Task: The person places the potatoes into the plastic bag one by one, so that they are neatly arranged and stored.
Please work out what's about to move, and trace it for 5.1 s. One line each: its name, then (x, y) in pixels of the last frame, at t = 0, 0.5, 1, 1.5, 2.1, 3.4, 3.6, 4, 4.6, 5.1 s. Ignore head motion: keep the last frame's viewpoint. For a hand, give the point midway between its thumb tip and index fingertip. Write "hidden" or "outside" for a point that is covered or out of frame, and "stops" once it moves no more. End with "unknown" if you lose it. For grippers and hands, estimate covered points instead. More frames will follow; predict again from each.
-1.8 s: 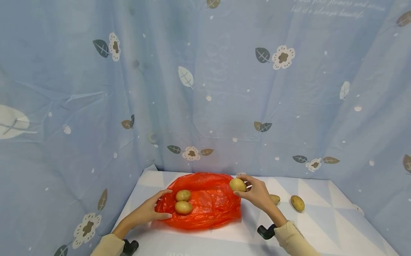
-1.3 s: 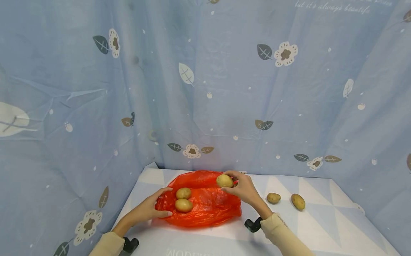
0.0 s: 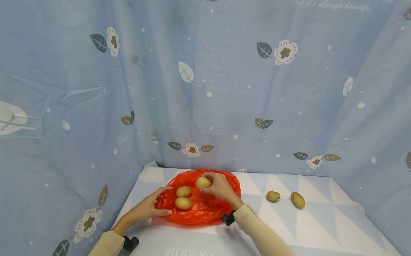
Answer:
right hand: (198, 185) (196, 186) (196, 188) (194, 190) (197, 186) (236, 180) (245, 182) (263, 186) (278, 191) (277, 194)

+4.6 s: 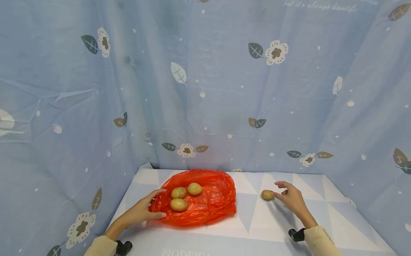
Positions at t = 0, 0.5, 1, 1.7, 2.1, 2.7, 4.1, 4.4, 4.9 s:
small brownish potato: (268, 195) (268, 195) (267, 194) (268, 194) (267, 191) (264, 188) (241, 187) (236, 188) (227, 189)
right hand: (273, 190) (271, 193) (264, 194) (264, 195) (264, 192) (260, 188) (237, 188) (231, 189) (221, 190)

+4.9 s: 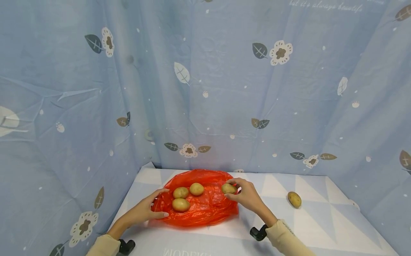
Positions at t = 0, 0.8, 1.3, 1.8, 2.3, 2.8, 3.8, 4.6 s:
small brownish potato: (229, 189) (210, 192) (202, 195) (199, 199) stops
right hand: (224, 190) (205, 194) (197, 196) (193, 200) (192, 202) (192, 201) (223, 186) (251, 187)

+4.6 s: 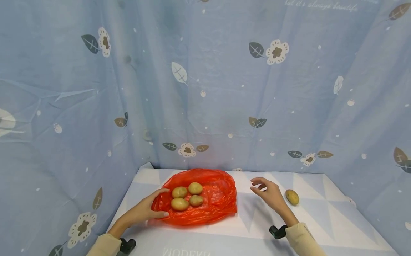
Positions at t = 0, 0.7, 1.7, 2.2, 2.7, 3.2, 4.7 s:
oblong yellow potato: (292, 197) (292, 197) (292, 197) (291, 196) (291, 195) (291, 195) (275, 184)
right hand: (249, 186) (273, 189) (288, 192) (291, 194) (290, 195) (290, 195) (273, 185)

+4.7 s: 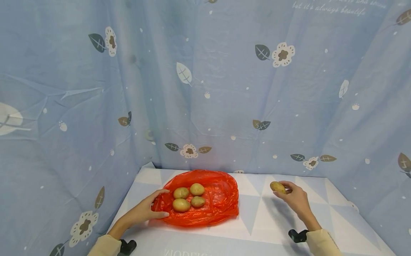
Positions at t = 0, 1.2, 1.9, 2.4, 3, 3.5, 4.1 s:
oblong yellow potato: (278, 188) (258, 185) (242, 185) (231, 188) (221, 191) (215, 195) (213, 197)
right hand: (275, 188) (255, 185) (239, 186) (227, 189) (217, 193) (210, 197) (208, 198)

